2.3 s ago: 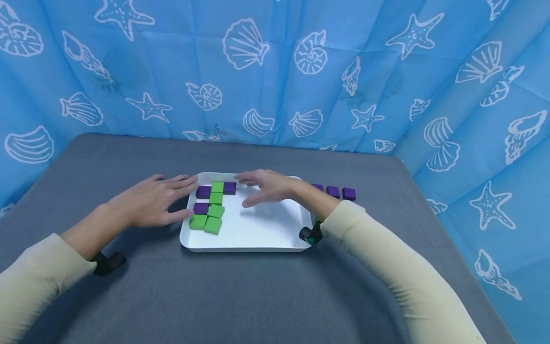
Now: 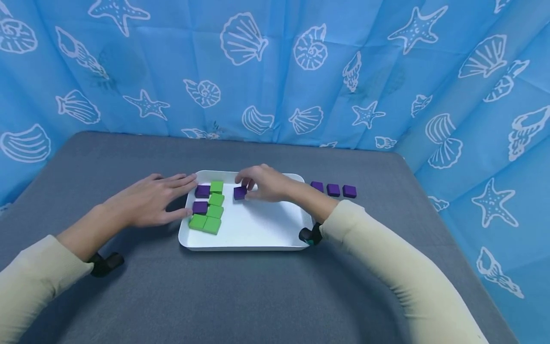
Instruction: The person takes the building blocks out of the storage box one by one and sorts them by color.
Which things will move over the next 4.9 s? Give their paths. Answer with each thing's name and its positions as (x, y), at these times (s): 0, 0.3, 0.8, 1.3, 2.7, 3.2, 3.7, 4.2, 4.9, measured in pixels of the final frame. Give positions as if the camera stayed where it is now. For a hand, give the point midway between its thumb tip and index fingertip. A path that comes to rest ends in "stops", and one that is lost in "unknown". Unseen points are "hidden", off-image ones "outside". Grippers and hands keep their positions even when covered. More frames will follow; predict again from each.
purple block: (240, 193) (255, 194) (285, 196) (314, 201) (366, 190) (365, 194) stops
right hand: (246, 191) (260, 192) (291, 194) (319, 199) (375, 188) (374, 194) (373, 193) (362, 180) (305, 170)

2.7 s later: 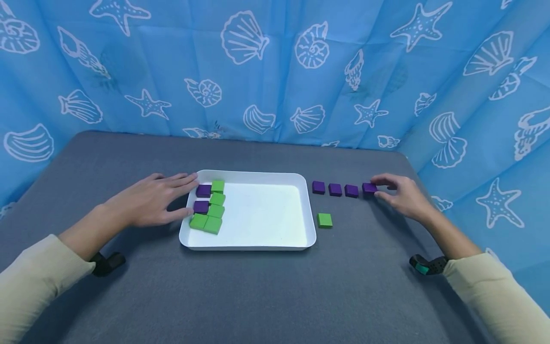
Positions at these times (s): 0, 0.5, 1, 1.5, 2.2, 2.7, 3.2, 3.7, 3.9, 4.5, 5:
right hand: (378, 188) (376, 194) (376, 193) (365, 180) (306, 169) (264, 188) (238, 214) (226, 227) (223, 228) (215, 227) (218, 223)

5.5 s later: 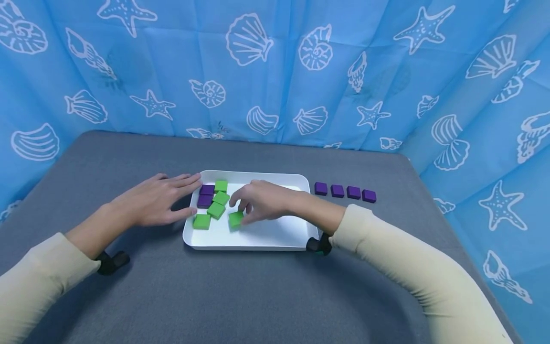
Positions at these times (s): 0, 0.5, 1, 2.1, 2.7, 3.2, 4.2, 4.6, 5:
green block: (236, 220) (270, 213) (310, 206) (343, 222) stops
right hand: (241, 217) (276, 211) (316, 205) (352, 221) (351, 220) (337, 192) (253, 182) (233, 195) (227, 200)

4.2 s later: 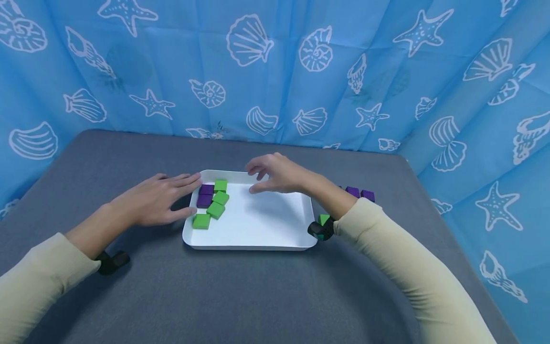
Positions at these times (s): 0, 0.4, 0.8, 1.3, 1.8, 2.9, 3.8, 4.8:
green block: (221, 198) (221, 198) (221, 198) (221, 197) (226, 199) (291, 193) (349, 205) (361, 222)
right hand: (253, 182) (233, 195) (227, 200) (227, 197) (233, 199) (297, 194) (356, 207) (365, 224)

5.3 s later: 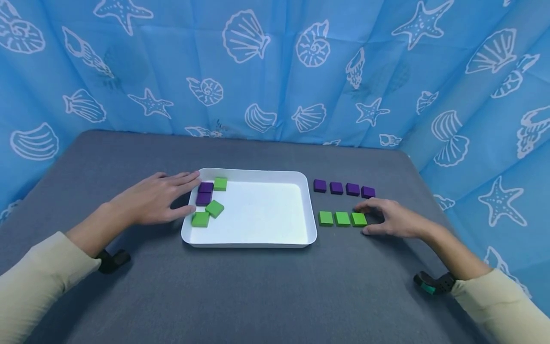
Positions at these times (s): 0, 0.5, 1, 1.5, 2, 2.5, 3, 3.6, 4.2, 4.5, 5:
green block: (215, 208) (215, 208) (215, 208) (215, 208) (215, 208) (214, 208) (213, 208) (232, 208) (274, 206) (299, 200) (338, 206)
right hand: (363, 219) (339, 191) (281, 178) (244, 194) (225, 204) (217, 204) (216, 203) (235, 204) (279, 204) (306, 199) (346, 204)

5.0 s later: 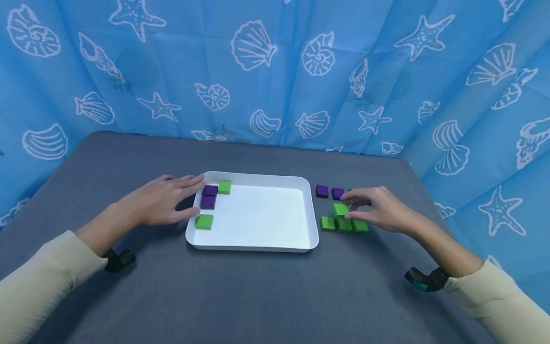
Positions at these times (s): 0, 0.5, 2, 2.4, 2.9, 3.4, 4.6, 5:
green block: (340, 210) (370, 219) (376, 227) stops
right hand: (348, 209) (378, 218) (367, 199) (329, 175) (278, 178) (246, 199) (214, 220) (210, 221)

